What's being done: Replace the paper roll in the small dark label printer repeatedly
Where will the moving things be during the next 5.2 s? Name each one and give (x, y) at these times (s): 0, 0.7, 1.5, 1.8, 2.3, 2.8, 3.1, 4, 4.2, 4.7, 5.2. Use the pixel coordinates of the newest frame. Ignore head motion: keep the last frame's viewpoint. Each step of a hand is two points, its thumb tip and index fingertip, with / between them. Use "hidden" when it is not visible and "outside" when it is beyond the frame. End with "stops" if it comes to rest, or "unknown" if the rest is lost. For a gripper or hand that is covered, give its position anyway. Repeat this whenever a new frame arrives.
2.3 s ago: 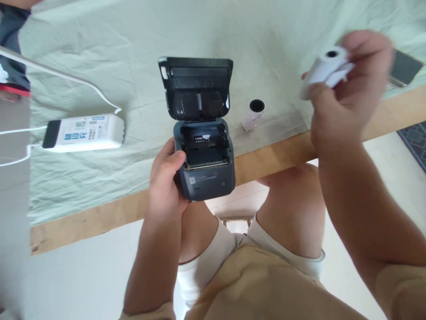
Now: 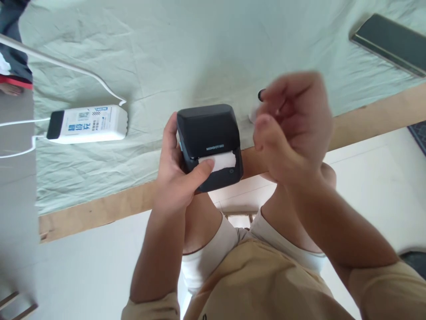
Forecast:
white paper roll with narrow core: hidden hidden hidden hidden hidden hidden (326, 93) (305, 83) stops
thin white paper roll with wide black core: (258, 104) (258, 104) (258, 104) (258, 104) (258, 104) (258, 104) (258, 104) (259, 104) (255, 106) hidden (194, 134)
left hand: (213, 157)/(186, 116) (194, 132)/(204, 125) (170, 124)/(188, 146) (183, 127)/(188, 145) (168, 120)/(188, 134) (164, 121)/(197, 131) (163, 118)/(197, 134) (168, 122)/(197, 137) (168, 122)/(199, 136) (174, 125)/(197, 137) (178, 126)/(197, 134)
right hand: (254, 113)/(260, 106) (226, 136)/(255, 146) (227, 144)/(256, 140) (224, 145)/(257, 135) (224, 118)/(225, 122) unknown

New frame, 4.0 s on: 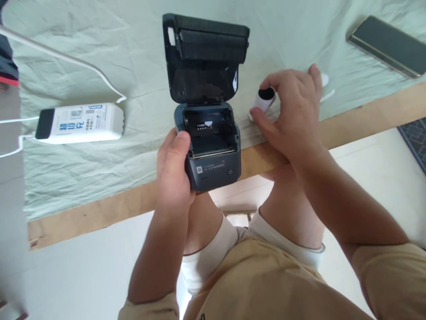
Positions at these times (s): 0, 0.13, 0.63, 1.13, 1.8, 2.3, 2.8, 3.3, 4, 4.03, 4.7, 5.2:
thin white paper roll with wide black core: (263, 102) (260, 104) (265, 97) (209, 133) (211, 138) (212, 138) hidden hidden hidden hidden (212, 134) (286, 77)
left hand: (170, 120)/(199, 136) (169, 120)/(201, 135) (176, 123)/(199, 136) (180, 125)/(199, 133) (199, 140)/(194, 119) (215, 152)/(193, 114) (214, 154)/(193, 118) (184, 125)/(202, 128) (179, 124)/(189, 144) (180, 125)/(188, 145) (188, 127)/(206, 126) (183, 130)/(204, 127)
right hand: (254, 112)/(255, 91) (259, 116)/(249, 96) (244, 121)/(263, 91) (222, 132)/(221, 143) (218, 161)/(225, 164) (236, 107)/(243, 42) unknown

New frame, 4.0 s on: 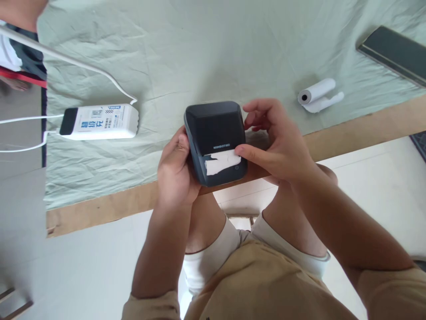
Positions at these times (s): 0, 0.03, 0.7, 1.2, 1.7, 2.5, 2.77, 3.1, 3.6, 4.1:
small dark label printer: (216, 144) (216, 144) (219, 150) stops
white paper roll with narrow core: (317, 91) (317, 91) (317, 91) (317, 91) (317, 91) (326, 109) (310, 122) (308, 120) (338, 126) (296, 129)
thin white paper roll with wide black core: hidden hidden (222, 136) (297, 87) (272, 106) stops
left hand: (192, 126)/(200, 144) (193, 127)/(200, 145) (202, 129)/(217, 128) (196, 131)/(216, 129) (195, 126)/(217, 129) (191, 123)/(217, 129) (188, 119)/(218, 130) (191, 124)/(219, 128) (195, 122)/(216, 133) (192, 122)/(216, 133)
right hand: (231, 149)/(241, 114) (231, 150)/(242, 114) (229, 130)/(235, 131) (287, 104)/(291, 76) (262, 120)/(270, 87) (306, 109)/(324, 109) (303, 138)/(307, 126) (301, 128)/(301, 114) (326, 126)/(325, 114) (291, 136)/(289, 100)

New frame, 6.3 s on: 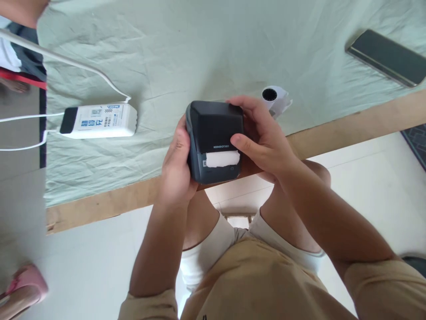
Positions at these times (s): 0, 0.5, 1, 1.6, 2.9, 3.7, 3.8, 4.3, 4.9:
white paper roll with narrow core: (219, 145) (220, 145) (216, 136) (336, 74) (312, 84) stops
thin white paper roll with wide black core: (269, 99) (269, 99) (269, 99) (269, 99) (214, 128) (214, 133) (217, 139) hidden hidden
left hand: (178, 120)/(206, 118) (177, 119)/(201, 133) (171, 116)/(204, 130) (178, 120)/(201, 128) (195, 129)/(205, 131) (218, 147)/(205, 126) (218, 146)/(204, 127) (203, 129)/(205, 124) (181, 123)/(195, 139)
right hand: (228, 139)/(225, 106) (234, 136)/(243, 105) (221, 137)/(215, 129) (312, 81)/(317, 74) (224, 125)/(220, 134) (244, 107)/(245, 48) (250, 105)/(246, 65) (223, 136)/(219, 103) (229, 146)/(230, 109)

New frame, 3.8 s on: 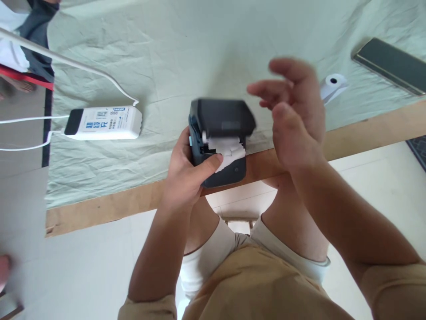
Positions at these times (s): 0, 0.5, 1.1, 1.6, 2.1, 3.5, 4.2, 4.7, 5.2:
white paper roll with narrow core: (329, 86) (329, 86) (329, 86) (329, 86) (329, 86) hidden (218, 143) (221, 141) hidden
thin white paper roll with wide black core: (223, 143) hidden hidden (220, 130) (225, 136) (263, 110) stops
left hand: (225, 151)/(210, 130) (210, 132)/(211, 127) (187, 127)/(201, 142) (188, 126)/(206, 129) (191, 126)/(209, 134) (203, 130)/(214, 136) (223, 145)/(210, 126) (224, 151)/(209, 129) (212, 133)/(212, 132)
right hand: (260, 110)/(257, 69) (229, 140)/(225, 107) (235, 150)/(237, 113) (256, 91)/(263, 98) (236, 140)/(223, 121) unknown

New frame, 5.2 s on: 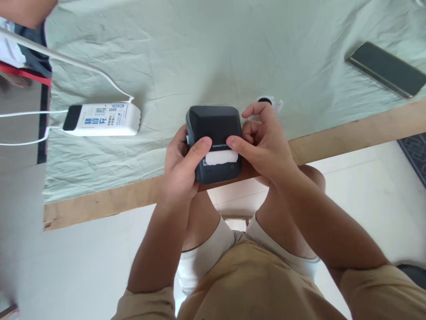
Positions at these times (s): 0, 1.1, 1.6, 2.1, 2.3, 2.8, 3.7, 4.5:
white paper roll with narrow core: hidden (219, 136) (225, 135) (282, 107) (304, 96) (308, 96) stops
thin white paper roll with wide black core: (264, 104) (264, 104) (264, 104) (264, 104) (264, 104) (261, 106) (265, 106) (217, 139)
left hand: (209, 131)/(209, 131) (187, 126)/(205, 132) (205, 134)/(209, 136) stops
right hand: (223, 140)/(238, 123) (245, 108)/(249, 108) (230, 136)/(219, 108) unknown

